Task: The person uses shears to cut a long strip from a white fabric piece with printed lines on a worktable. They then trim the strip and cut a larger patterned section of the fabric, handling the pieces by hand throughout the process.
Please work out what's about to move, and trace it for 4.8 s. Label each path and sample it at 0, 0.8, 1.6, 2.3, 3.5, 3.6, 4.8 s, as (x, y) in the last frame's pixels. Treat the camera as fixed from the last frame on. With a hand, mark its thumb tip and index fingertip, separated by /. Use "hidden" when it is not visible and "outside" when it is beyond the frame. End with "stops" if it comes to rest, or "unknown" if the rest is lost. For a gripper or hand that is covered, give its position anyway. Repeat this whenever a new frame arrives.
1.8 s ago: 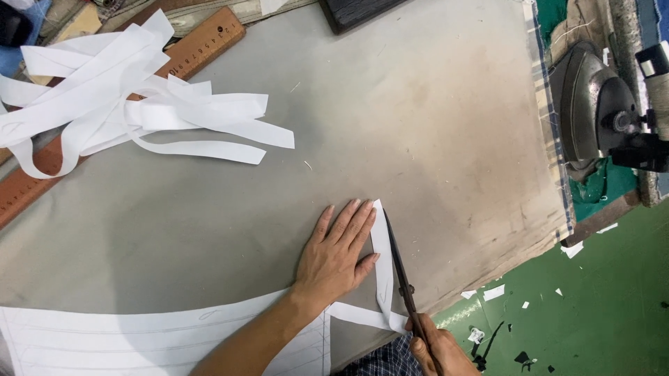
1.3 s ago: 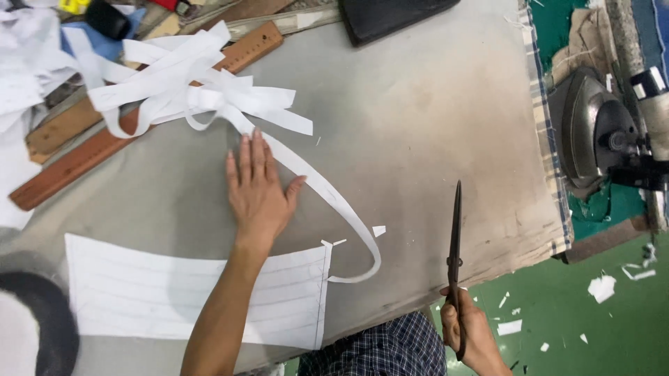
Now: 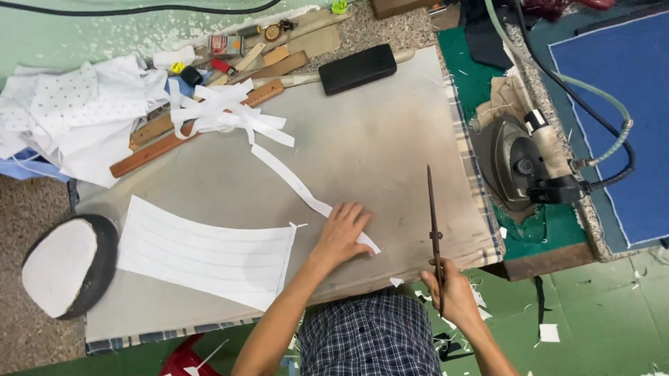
large dark metal shears: (436, 240) (415, 175) stops
narrow white fabric strip: (311, 201) (193, 247) (317, 267) (321, 230) (312, 226) stops
left hand: (373, 256)/(368, 215) (179, 260)/(177, 254) (326, 289)/(340, 283) (289, 221)/(297, 215) (336, 260)/(332, 233) (328, 243)/(331, 232) (348, 267)/(331, 238)
right hand: (423, 273)/(428, 266) (354, 219)/(357, 194) (357, 319)/(366, 263) (349, 262)/(341, 247) (389, 256)/(390, 240) (388, 252)/(388, 237) (416, 223)/(416, 206)

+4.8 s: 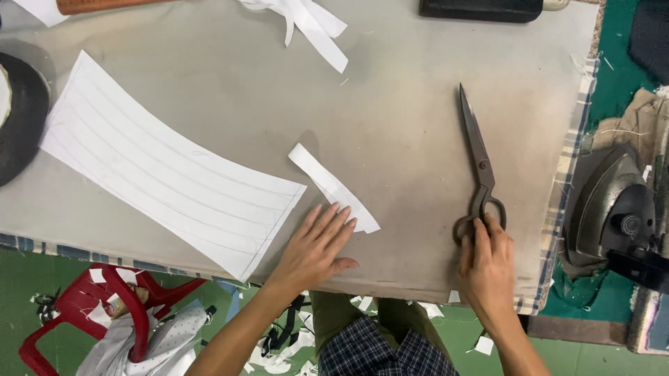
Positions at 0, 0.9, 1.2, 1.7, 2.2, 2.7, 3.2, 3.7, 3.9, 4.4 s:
large dark metal shears: (483, 169) (438, 226) (424, 248) (420, 325) (418, 335) (408, 326) (396, 307) stops
left hand: (362, 264)/(354, 221) (344, 267)/(352, 216) (348, 273)/(353, 221) (351, 271)/(352, 219) (349, 271)/(352, 219) stops
right hand: (468, 240)/(477, 219) (419, 281)/(415, 249) (405, 297)/(403, 272) (419, 371)/(419, 351) outside/(415, 360) (417, 349)/(398, 358) (387, 337)/(384, 330) (388, 338)/(390, 330) (390, 341)/(393, 336) (394, 341)/(389, 337)

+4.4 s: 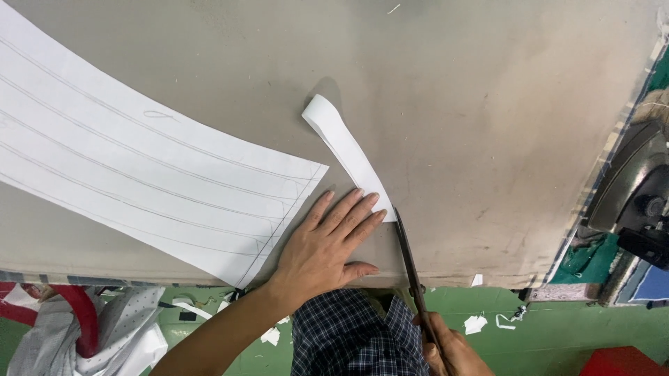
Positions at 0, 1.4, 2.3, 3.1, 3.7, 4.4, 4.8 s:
large dark metal shears: (417, 291) (418, 291) (419, 284) (422, 284) (419, 276) (423, 276) (423, 265)
left hand: (382, 273)/(385, 209) (381, 272)/(384, 209) (381, 271)/(380, 207) (381, 270)/(380, 206) (383, 270)/(378, 203) (382, 272)/(379, 207) (380, 252)/(371, 183)
right hand: (427, 339)/(407, 325) (424, 336)/(412, 327) (423, 334)/(415, 320) (430, 328)/(416, 322) (425, 325)/(416, 314) (438, 319)/(418, 313) (440, 310)/(421, 297)

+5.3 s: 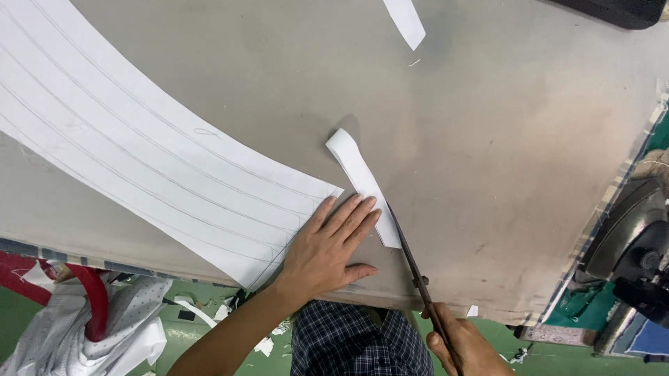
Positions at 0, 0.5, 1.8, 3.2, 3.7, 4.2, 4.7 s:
large dark metal shears: (420, 284) (422, 282) (421, 272) (415, 255) (412, 250) (471, 234) (465, 233)
left hand: (381, 271)/(379, 210) (381, 270)/(379, 209) (375, 254)/(364, 186) (375, 249)/(363, 181) (373, 248)/(362, 181) (406, 313)/(400, 289) (390, 282)/(397, 242)
right hand: (426, 328)/(418, 319) (429, 326)/(422, 323) (434, 312)/(418, 302) (421, 298)/(416, 298) (417, 294)/(416, 292) (445, 275)/(462, 266) (440, 276)/(458, 267)

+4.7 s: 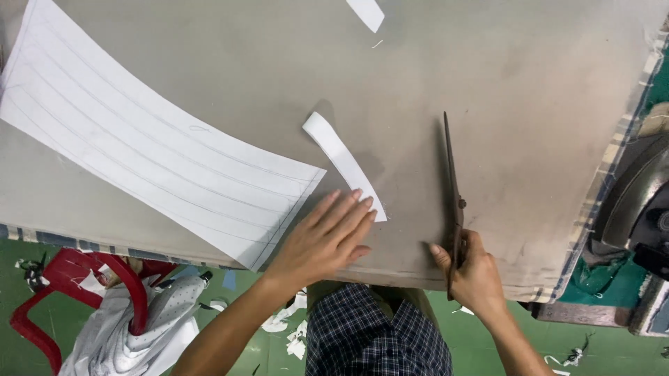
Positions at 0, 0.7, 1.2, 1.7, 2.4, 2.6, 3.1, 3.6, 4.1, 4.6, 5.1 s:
large dark metal shears: (458, 206) (457, 205) (458, 204) (459, 205) (459, 205) (458, 204) (415, 307) (402, 289) stops
narrow white fabric strip: (348, 166) (349, 164) (346, 165) (297, 147) (351, 147) (352, 151) stops
left hand: (374, 252)/(374, 210) (372, 255)/(382, 211) (365, 213)/(382, 197) (325, 148)/(306, 148) (395, 263)/(387, 202) (401, 308)/(418, 263) (368, 260)/(369, 202) stops
right hand: (434, 249)/(455, 241) (429, 247)/(452, 239) (427, 246)/(451, 239) (428, 247)/(449, 240) (434, 245)/(453, 237) (433, 246)/(453, 236) (417, 358)/(418, 336) (409, 335)/(393, 324) stops

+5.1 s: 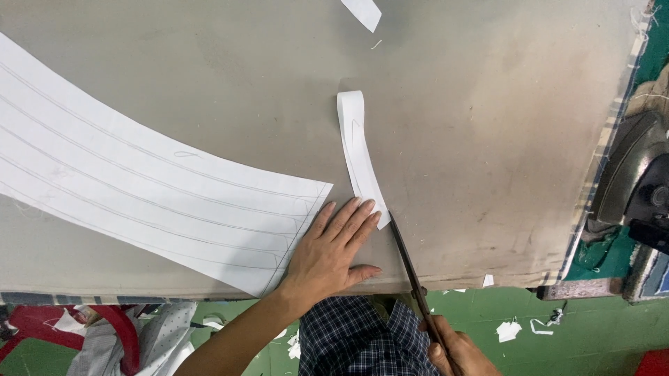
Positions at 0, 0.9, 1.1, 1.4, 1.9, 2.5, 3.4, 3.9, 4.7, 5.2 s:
large dark metal shears: (419, 294) (456, 287) (452, 293) (471, 283) (504, 224) (551, 215) (378, 227) (406, 210) (476, 214) (463, 218)
narrow white fabric strip: (359, 162) (357, 150) (363, 157) (397, 142) outside outside hidden hidden hidden hidden
large curved white fabric piece with lines: (156, 194) (156, 194) (156, 194) (156, 194) (149, 207) (145, 218) (163, 215) (157, 205) (340, 209) (334, 182)
left hand: (384, 273)/(379, 212) (372, 152)/(318, 82) (374, 135)/(367, 122) (408, 108)/(408, 78) (280, 171)/(212, 145) (376, 153)/(331, 112) (143, 192)/(76, 151) (283, 205)/(226, 180) (450, 259)/(403, 242) (158, 219)/(100, 239)
right hand: (430, 341)/(415, 331) (450, 331)/(438, 317) (442, 336)/(432, 319) (456, 324)/(443, 311) (499, 269)/(485, 259) (540, 261)/(511, 248) (360, 269)/(364, 262) (407, 254)/(402, 245) (493, 254)/(490, 244) (479, 257)/(480, 240)

